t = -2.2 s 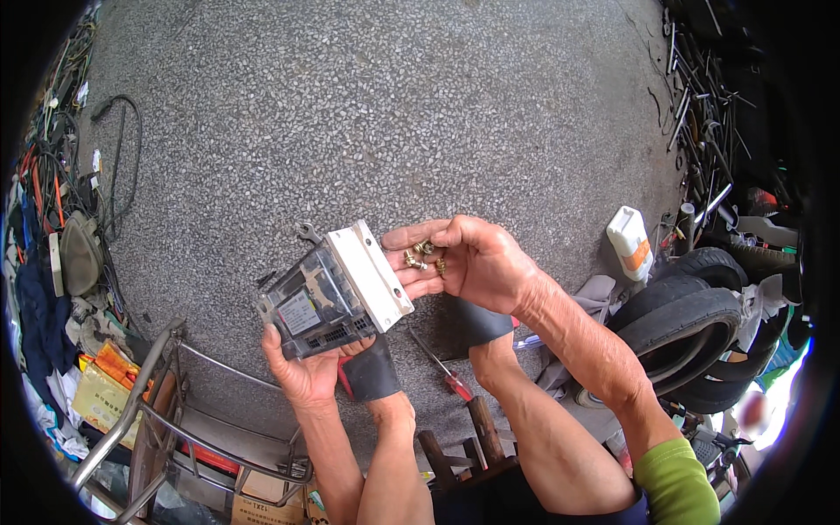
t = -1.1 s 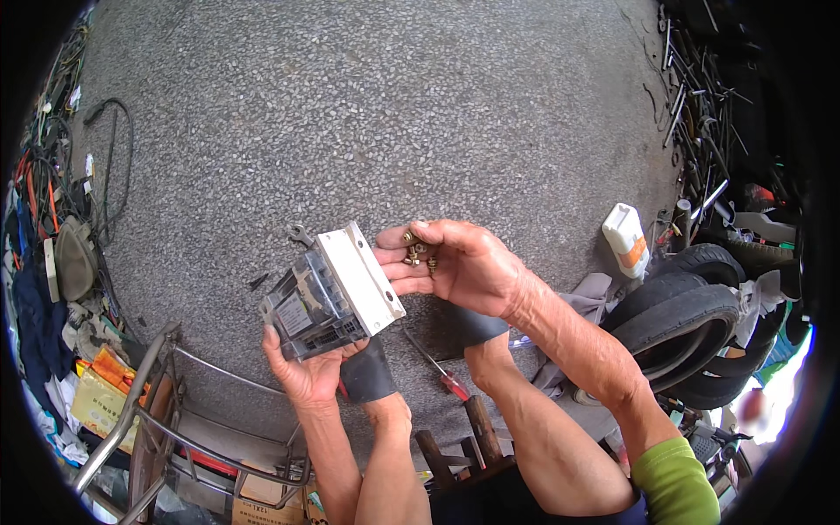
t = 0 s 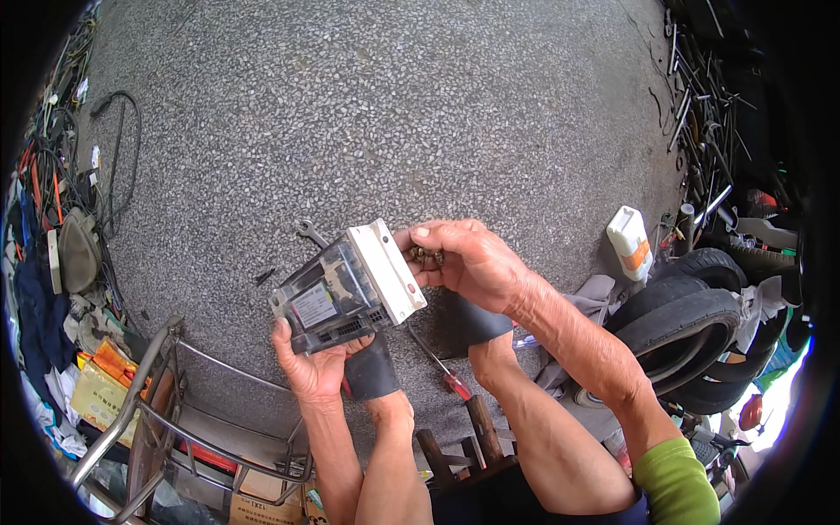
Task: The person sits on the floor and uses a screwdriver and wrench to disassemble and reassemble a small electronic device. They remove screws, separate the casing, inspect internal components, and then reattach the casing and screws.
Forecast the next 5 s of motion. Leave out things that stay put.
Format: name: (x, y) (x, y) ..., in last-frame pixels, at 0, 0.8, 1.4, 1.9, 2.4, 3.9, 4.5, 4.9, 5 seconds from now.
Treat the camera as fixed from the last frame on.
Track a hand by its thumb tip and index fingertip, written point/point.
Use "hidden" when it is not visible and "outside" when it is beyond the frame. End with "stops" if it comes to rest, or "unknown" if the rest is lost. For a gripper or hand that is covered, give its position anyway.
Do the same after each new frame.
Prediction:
black and silver electronic controller box: (346, 290) (360, 312) hidden outside hidden hidden outside outside outside
bunch of small brass screws: (423, 256) (461, 269) hidden hidden hidden hidden hidden hidden hidden
left hand: (275, 322)/(298, 288) (299, 363)/(279, 306) unknown
right hand: (416, 231)/(391, 245) (441, 241)/(424, 252) unknown

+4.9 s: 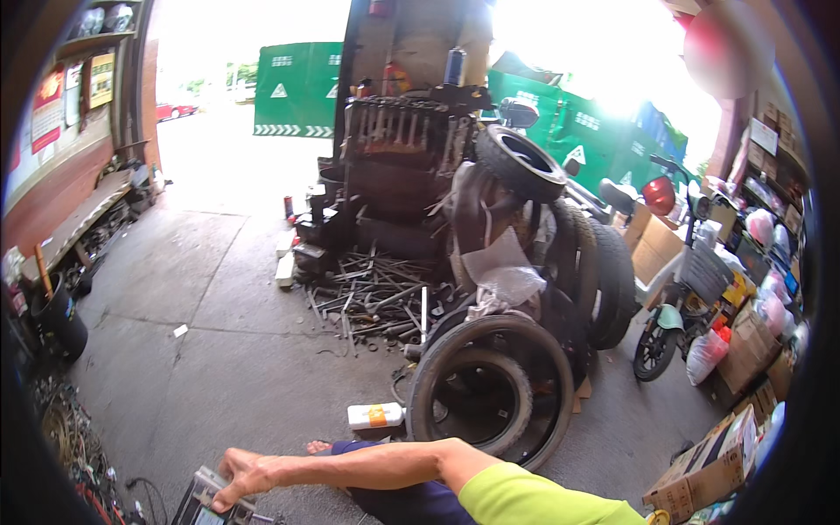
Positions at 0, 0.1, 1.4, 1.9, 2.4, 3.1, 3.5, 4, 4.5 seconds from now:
black and silver electronic controller box: (213, 504) (222, 515) outside outside outside outside outside outside outside
right hand: (221, 505)/(239, 497) (226, 496)/(250, 494) outside/(238, 504) (254, 508)/(214, 473) (257, 511)/(217, 473) (260, 511)/(226, 480) (264, 518)/(233, 492) (232, 524)/(244, 505) (219, 502)/(254, 511)

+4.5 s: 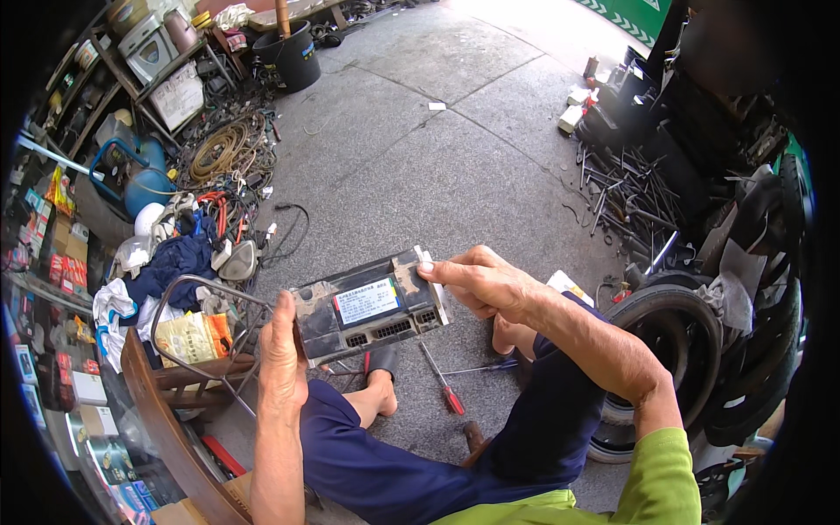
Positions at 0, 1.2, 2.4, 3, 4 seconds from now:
black and silver electronic controller box: (366, 306) (391, 313) (398, 316) (388, 295) (381, 300)
left hand: (277, 294)/(313, 296) (327, 313)/(341, 321) (374, 352)/(349, 314) (336, 313)/(343, 298) (321, 300)/(343, 295)
right hand: (419, 266)/(438, 297) (434, 242)/(459, 289) (430, 250)/(457, 288) (444, 230)/(461, 271) (446, 266)/(453, 278)

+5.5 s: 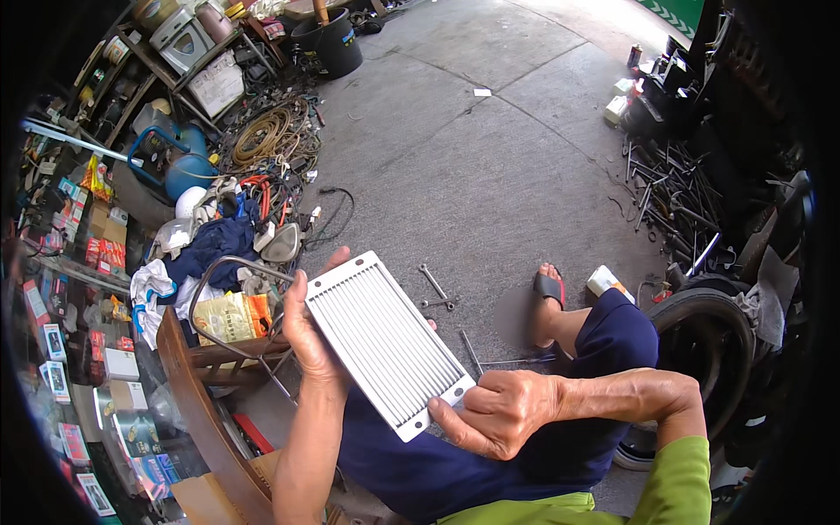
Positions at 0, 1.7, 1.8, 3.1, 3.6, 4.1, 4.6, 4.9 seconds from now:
black and silver electronic controller box: (388, 345) (397, 351) (396, 350) (441, 386) (434, 387) (439, 381) (394, 361) (379, 361)
left hand: (289, 273)/(348, 252) (312, 288)/(361, 263) (313, 286)/(363, 263) (373, 307)/(433, 298) (362, 313)/(432, 300) (369, 299)/(423, 293) (296, 289)/(351, 282) (282, 294)/(337, 284)
right hand: (463, 411)/(441, 397) (483, 292)/(461, 297) (483, 293)/(463, 299) (452, 305)/(442, 289) (463, 290)/(448, 279) (455, 307)/(452, 294) (465, 399)/(456, 387) (463, 399)/(453, 391)

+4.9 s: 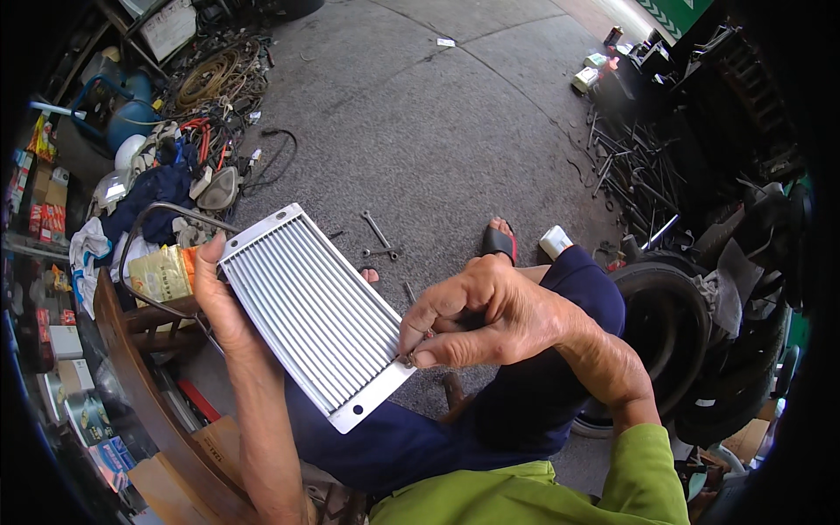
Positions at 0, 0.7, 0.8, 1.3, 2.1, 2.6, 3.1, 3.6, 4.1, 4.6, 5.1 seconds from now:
black and silver electronic controller box: (318, 316) (300, 359) (298, 356) (281, 277) hidden hidden (336, 206) (377, 213) (405, 216) (398, 216) (400, 207)
left hand: (209, 240)/(271, 228) (211, 289)/(239, 285) (213, 285)/(242, 284) (222, 274)/(243, 257) (274, 234)/(300, 210) (248, 251)/(293, 216) (245, 240)/(309, 205) (330, 202)/(342, 229) (385, 202)/(371, 237) (384, 201)/(358, 230) (390, 223)/(368, 200)
right hand: (420, 366)/(407, 355) (389, 421)/(375, 402) (388, 418)/(374, 398) (381, 288)/(394, 310) (365, 322)/(368, 312) (337, 344)/(369, 321) (421, 210)/(432, 217) (431, 198)/(433, 218) (441, 222)/(449, 235) (438, 222)/(447, 234) (440, 229)/(442, 222)

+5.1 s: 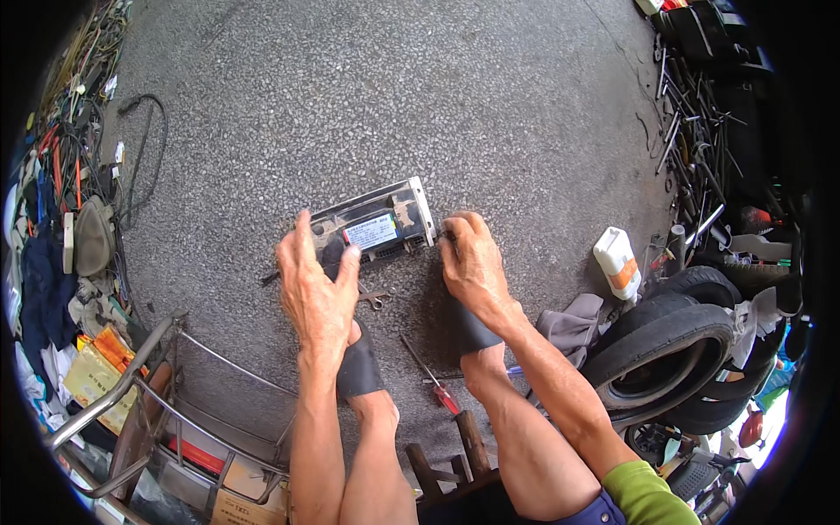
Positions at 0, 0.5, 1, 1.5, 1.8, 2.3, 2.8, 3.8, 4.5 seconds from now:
black and silver electronic controller box: (369, 227) (347, 223) (314, 261) (314, 261) (334, 214) (340, 227) (340, 226) (350, 286) (355, 293)
long blue-handled screwdriver: (511, 370) (525, 366) (540, 361) (558, 355) (499, 272) (437, 287) (440, 266) (444, 298) (437, 321)
left hand: (354, 253)/(301, 214) (331, 269)/(308, 205) (485, 451)/(485, 389) (403, 278)/(380, 190) (330, 264)/(308, 196) (329, 274)/(317, 211) (332, 273)/(320, 209) (350, 334)/(315, 253) (355, 342)/(323, 260)
right hand: (443, 241)/(446, 224) (491, 335)/(494, 327) (457, 370)/(463, 346) (429, 303)/(440, 289) (518, 325)/(525, 298) (462, 333)/(459, 316) (471, 301)/(471, 286) (486, 353)/(493, 305) (491, 384)/(486, 343)

